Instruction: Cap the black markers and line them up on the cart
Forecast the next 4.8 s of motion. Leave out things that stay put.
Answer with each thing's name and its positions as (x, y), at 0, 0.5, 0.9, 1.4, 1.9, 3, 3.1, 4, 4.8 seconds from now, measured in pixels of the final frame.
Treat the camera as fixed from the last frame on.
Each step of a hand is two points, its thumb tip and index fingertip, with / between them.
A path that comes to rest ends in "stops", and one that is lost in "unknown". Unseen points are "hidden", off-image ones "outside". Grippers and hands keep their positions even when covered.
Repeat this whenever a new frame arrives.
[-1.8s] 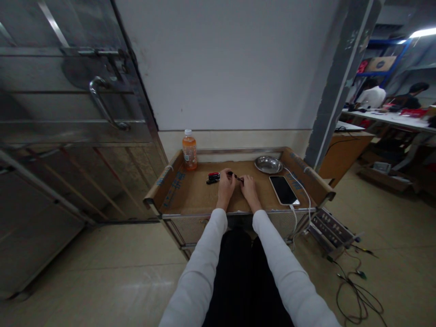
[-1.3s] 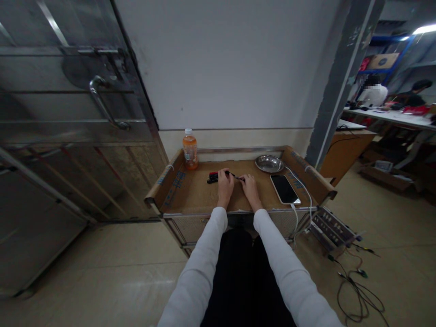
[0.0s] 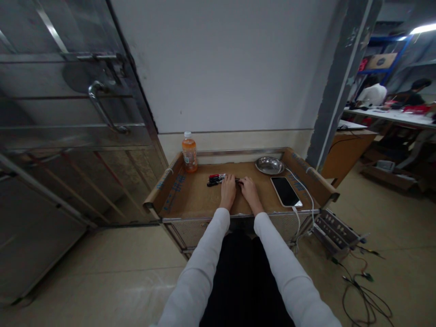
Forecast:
black marker: (215, 184) (215, 184) (215, 184) (215, 184) (215, 184) (215, 184) (215, 184) (216, 185) (226, 182)
left hand: (233, 182)/(237, 180) (238, 183)/(240, 180) (236, 184)/(240, 181) (234, 183)/(239, 180) (234, 182)/(235, 182) (234, 184)/(234, 180) (233, 184)/(233, 180) (224, 184)/(222, 181) (227, 180)/(226, 178)

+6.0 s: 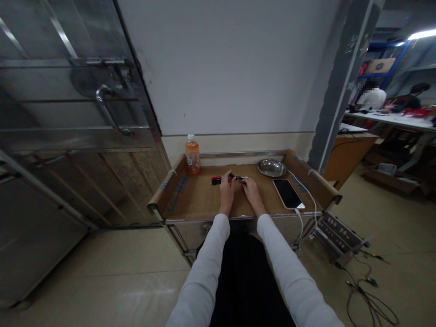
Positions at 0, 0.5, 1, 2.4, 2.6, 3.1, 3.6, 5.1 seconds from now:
black marker: (217, 183) (217, 183) (217, 183) (217, 183) (217, 183) (217, 183) (218, 183) (236, 179)
left hand: (233, 177)/(232, 171) (229, 175)/(227, 171) (229, 177)/(228, 177) (235, 183)/(237, 182) (237, 183)/(237, 184) (234, 184)/(237, 183) (225, 182)/(228, 179) (234, 179)/(233, 173)

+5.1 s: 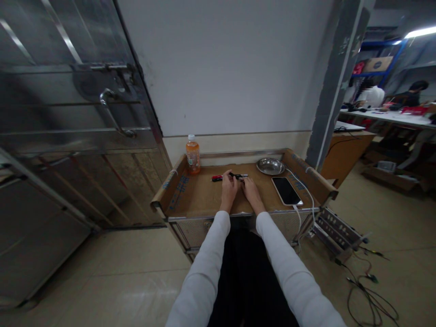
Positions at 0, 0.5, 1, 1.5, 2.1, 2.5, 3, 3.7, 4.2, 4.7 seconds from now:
black marker: (217, 180) (217, 180) (217, 180) (217, 180) (217, 180) (217, 180) (217, 180) (223, 178) (237, 177) (235, 176)
left hand: (234, 177)/(232, 171) (229, 177)/(227, 172) (237, 183)/(238, 181) (235, 185)/(240, 183) (238, 185)/(240, 185) (236, 183)/(237, 184) (231, 182)/(234, 180) (225, 182)/(225, 180) (242, 180)/(239, 173) (233, 176)/(230, 172)

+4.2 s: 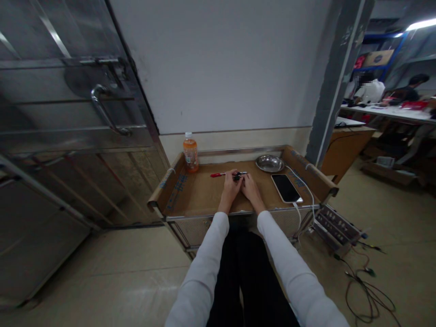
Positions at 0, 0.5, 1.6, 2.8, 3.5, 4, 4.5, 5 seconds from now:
left hand: (241, 178)/(237, 171) (232, 174)/(229, 170) (229, 173)/(226, 174) (235, 179)/(231, 179) (236, 187)/(240, 185) (236, 186)/(238, 185) (235, 182)/(235, 182) (217, 179)/(218, 174)

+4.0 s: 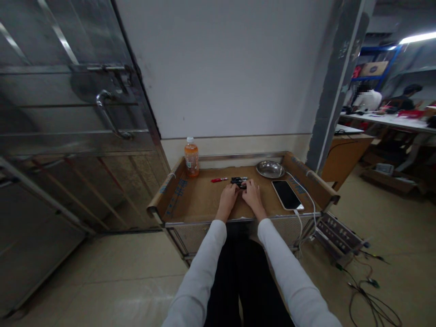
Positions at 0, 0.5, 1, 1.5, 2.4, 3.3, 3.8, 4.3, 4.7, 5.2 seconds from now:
red marker: (219, 180) (219, 180) (219, 179) (231, 186) (233, 186) (238, 185) stops
left hand: (237, 191)/(238, 190) (236, 188)/(236, 187) (218, 184)/(219, 179) (229, 187)/(230, 183) (228, 185)/(226, 183) (235, 189)/(237, 188) (231, 187)/(232, 188) (222, 188)/(222, 185) stops
right hand: (248, 190)/(243, 185) (250, 189)/(245, 187) (246, 191)/(238, 189) (241, 188)/(239, 178) (243, 184)/(238, 182) (243, 189)/(237, 186) (248, 187)/(242, 184) (254, 189)/(255, 182) (252, 189)/(252, 183) (252, 189)/(251, 183)

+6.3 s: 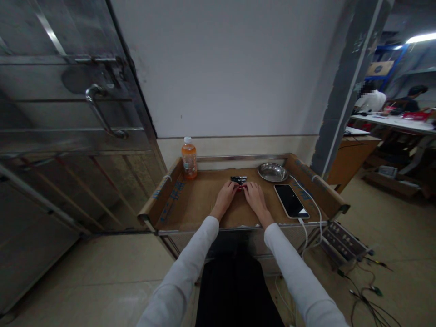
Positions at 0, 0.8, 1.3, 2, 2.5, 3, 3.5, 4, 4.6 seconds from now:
red marker: (240, 187) (240, 186) (240, 187) (222, 186) (217, 187) stops
left hand: (237, 188)/(239, 187) (236, 187)/(238, 183) (239, 190)/(240, 188) (221, 187)/(222, 186) (234, 190)/(237, 190) (238, 192)/(240, 192) (239, 190)/(241, 185) (240, 192)/(240, 191) (237, 187)/(237, 185)
right hand: (245, 187)/(244, 187) (245, 187)/(240, 186) (252, 185)/(249, 185) (252, 190)/(247, 187) (250, 191)/(248, 189) (245, 191)/(243, 191) (246, 190)/(242, 189) (254, 187)/(252, 186) (246, 190)/(242, 175)

